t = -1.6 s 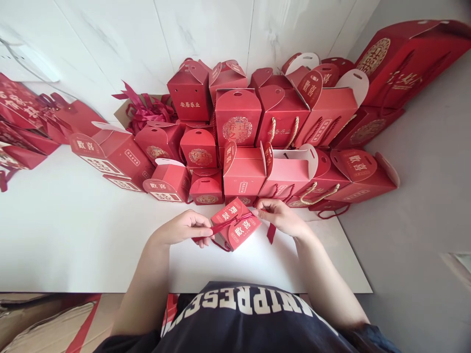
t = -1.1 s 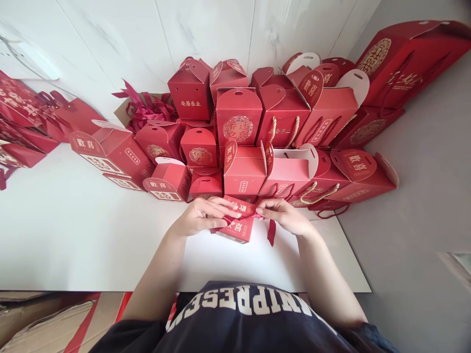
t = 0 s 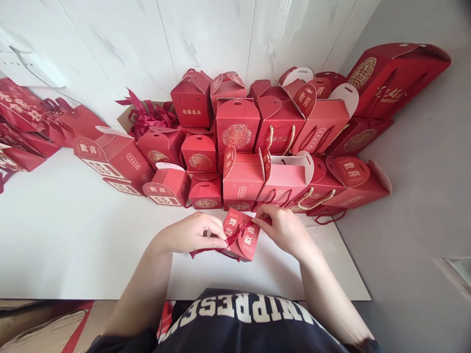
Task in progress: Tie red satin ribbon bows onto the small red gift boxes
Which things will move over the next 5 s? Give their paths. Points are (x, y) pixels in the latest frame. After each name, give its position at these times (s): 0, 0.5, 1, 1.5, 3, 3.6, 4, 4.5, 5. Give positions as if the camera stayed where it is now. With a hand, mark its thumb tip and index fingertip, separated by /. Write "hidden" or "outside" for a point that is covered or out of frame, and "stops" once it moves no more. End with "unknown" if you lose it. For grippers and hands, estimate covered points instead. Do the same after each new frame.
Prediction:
small red gift box with cord handles: (239, 235) (241, 233) (238, 225) (232, 228) (234, 227) stops
red satin ribbon: (238, 232) (242, 232) (243, 218) (242, 223) (239, 219) stops
left hand: (228, 243)/(227, 251) (234, 238)/(236, 242) (237, 221)/(239, 220) (237, 224)/(235, 220) (237, 223)/(228, 221) (238, 215)/(229, 216) (239, 226)/(241, 214) (231, 219)/(236, 221) (230, 223)/(235, 227)
right hand: (257, 218)/(262, 224) (256, 214)/(266, 226) (260, 213)/(266, 223) (258, 226)/(259, 234) (243, 217)/(241, 213) (245, 224)/(240, 226) (248, 221)/(238, 225) (247, 222)/(244, 223) (241, 219)/(237, 219)

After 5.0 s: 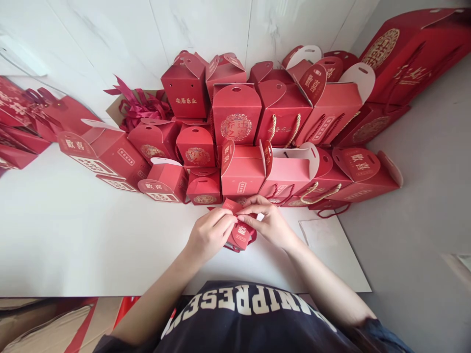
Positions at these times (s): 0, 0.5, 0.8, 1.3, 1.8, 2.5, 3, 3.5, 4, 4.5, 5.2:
red satin ribbon: (237, 218) (234, 217) (235, 218) (237, 217) (237, 219) (237, 220) (239, 222) (242, 224) (240, 225) (238, 228) (236, 226)
left hand: (229, 221)/(235, 224) (224, 217)/(221, 221) (227, 213)/(226, 221) (229, 219)/(233, 214) (223, 220)/(224, 222) (220, 219)/(219, 219) (228, 225)/(237, 224) (218, 236)/(236, 228) (226, 222)/(225, 231) (234, 222)/(220, 232) (238, 235)/(215, 227)
right hand: (241, 216)/(236, 216) (243, 217)/(240, 217) (244, 219)/(240, 219) (244, 218)/(240, 219) (249, 219)/(245, 219) (261, 218)/(252, 215) (254, 217)/(251, 220) (253, 214)/(253, 218) (250, 216)/(253, 223) (246, 224)/(248, 234) (249, 217)/(253, 228)

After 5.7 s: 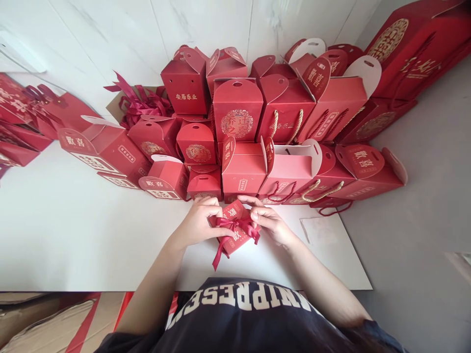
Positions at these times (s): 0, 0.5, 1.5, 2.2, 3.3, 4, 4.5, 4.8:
small red gift box with cord handles: (234, 227) (233, 226) (231, 225) (233, 227) (233, 229) (232, 228) (247, 238) (235, 223)
red satin ribbon: (235, 223) (235, 221) (233, 219) (233, 223) (233, 225) (231, 223) (249, 234) (233, 221)
left hand: (235, 234)/(214, 225) (226, 216)/(213, 225) (223, 208)/(207, 223) (223, 208)/(210, 222) (224, 219)/(212, 230) (211, 207)/(211, 214) (242, 275)/(243, 277) (212, 223)/(214, 239)
right hand: (251, 214)/(254, 229) (254, 212)/(250, 216) (259, 233)/(258, 218) (266, 217)/(260, 216) (248, 216)/(256, 229) (250, 215)/(257, 228) (248, 212)/(253, 224) (254, 207)/(256, 221)

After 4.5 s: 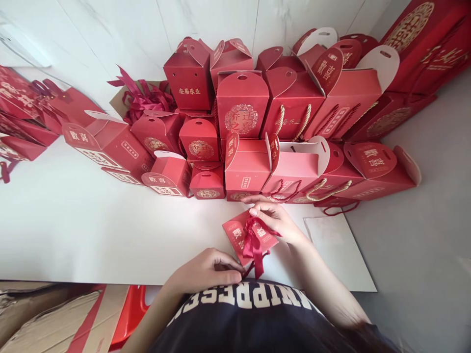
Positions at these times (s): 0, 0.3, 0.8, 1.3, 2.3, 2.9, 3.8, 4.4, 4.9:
small red gift box with cord handles: (249, 236) (238, 220) (238, 221) (240, 225) (240, 230) (240, 220) (243, 225) stops
red satin ribbon: (251, 232) (235, 218) (237, 219) (238, 221) (245, 223) (239, 212) (244, 221) stops
left hand: (244, 273)/(245, 274) (214, 220)/(216, 236) (226, 230)/(219, 246) (222, 230)/(212, 241) (241, 226)/(229, 232) (238, 205)/(217, 212) (250, 225)/(225, 217) (248, 226)/(224, 219) (244, 229)/(221, 220)
right hand: (251, 210)/(255, 222) (257, 205)/(259, 219) (254, 211)/(260, 225) (257, 209)/(262, 222) (263, 228)/(253, 224) (268, 247)/(260, 248) (254, 218)/(255, 217) (252, 209)/(259, 222) (254, 210)/(262, 225)

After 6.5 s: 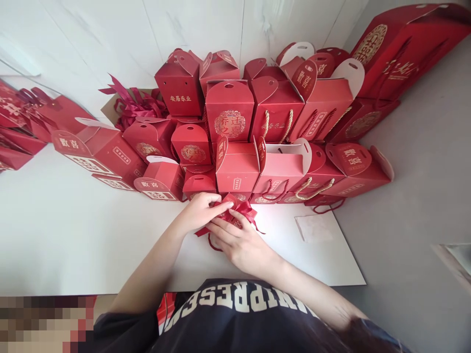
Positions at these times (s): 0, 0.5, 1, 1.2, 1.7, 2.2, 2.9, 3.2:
small red gift box with cord handles: (235, 220) (233, 220) (232, 224) stops
red satin ribbon: (238, 211) (237, 212) (234, 216) (234, 215) (232, 228) (230, 225) (230, 221) (231, 221)
left hand: (233, 203)/(212, 212) (237, 215)/(213, 212) (235, 213)/(212, 213) (236, 212)/(213, 214) (239, 222)/(215, 216) (240, 230)/(217, 218) (235, 228)/(209, 221) (229, 224)/(213, 218)
right hand: (220, 244)/(209, 238) (257, 290)/(252, 288) (264, 229)/(257, 228) (254, 257)/(245, 255) (257, 266)/(254, 265) (244, 226)/(247, 232) (244, 208)/(254, 221) (247, 207)/(246, 212)

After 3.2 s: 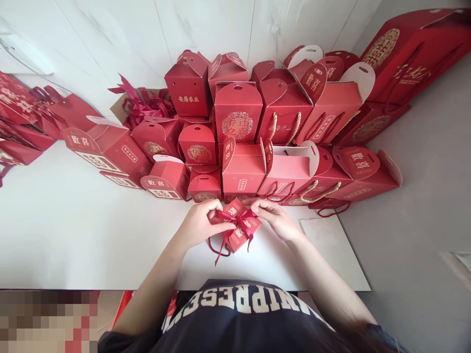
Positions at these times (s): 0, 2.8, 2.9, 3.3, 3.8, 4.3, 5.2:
small red gift box with cord handles: (238, 225) hidden hidden outside stops
red satin ribbon: (238, 221) hidden hidden outside stops
red gift box with open rounded flaps: (107, 150) (107, 150) (107, 150) (104, 153) (166, 219) (234, 222) (234, 222)
right hand: (253, 207)/(251, 213) (236, 232)/(224, 240) (237, 232)/(225, 239) (233, 232)/(224, 243) (249, 225)/(237, 233) (270, 234)/(268, 227) (263, 229)/(262, 223)

